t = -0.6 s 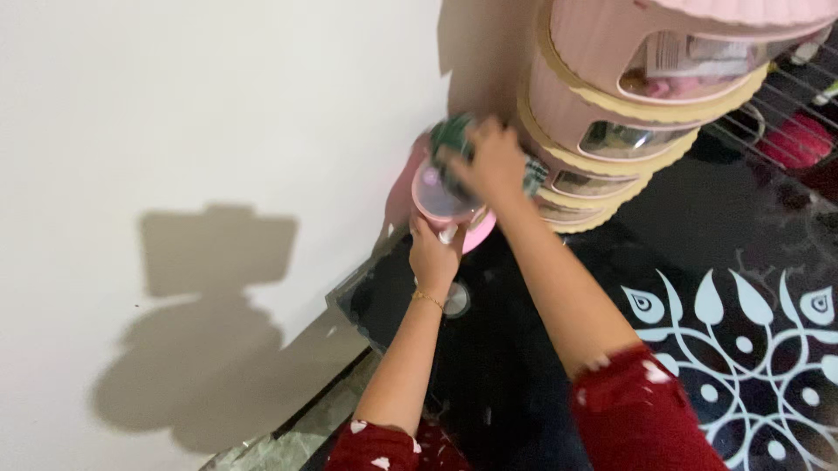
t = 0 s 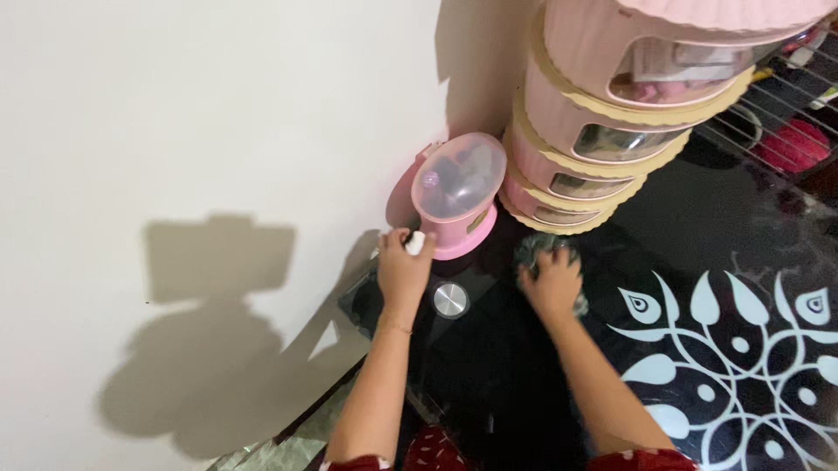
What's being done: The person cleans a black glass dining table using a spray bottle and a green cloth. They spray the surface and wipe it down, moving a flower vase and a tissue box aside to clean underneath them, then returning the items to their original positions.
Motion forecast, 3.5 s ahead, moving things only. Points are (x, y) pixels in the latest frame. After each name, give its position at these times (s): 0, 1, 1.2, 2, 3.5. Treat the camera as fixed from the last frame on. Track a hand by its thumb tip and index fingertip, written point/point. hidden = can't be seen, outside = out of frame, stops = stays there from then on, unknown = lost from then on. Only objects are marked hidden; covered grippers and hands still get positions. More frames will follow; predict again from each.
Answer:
green cloth: (545, 256) (527, 255) (523, 260) (489, 190) (394, 288)
small white spray bottle: (414, 245) outside outside (440, 178) (376, 341)
red tissue pack: hidden outside outside (454, 117) (465, 167)
left hand: (437, 231)/(404, 220) outside outside (452, 171)/(423, 136) (373, 321)/(377, 308)
right hand: (516, 268)/(531, 247) (522, 263)/(539, 225) (518, 264)/(533, 230) (483, 194)/(497, 118) (394, 323)/(388, 300)

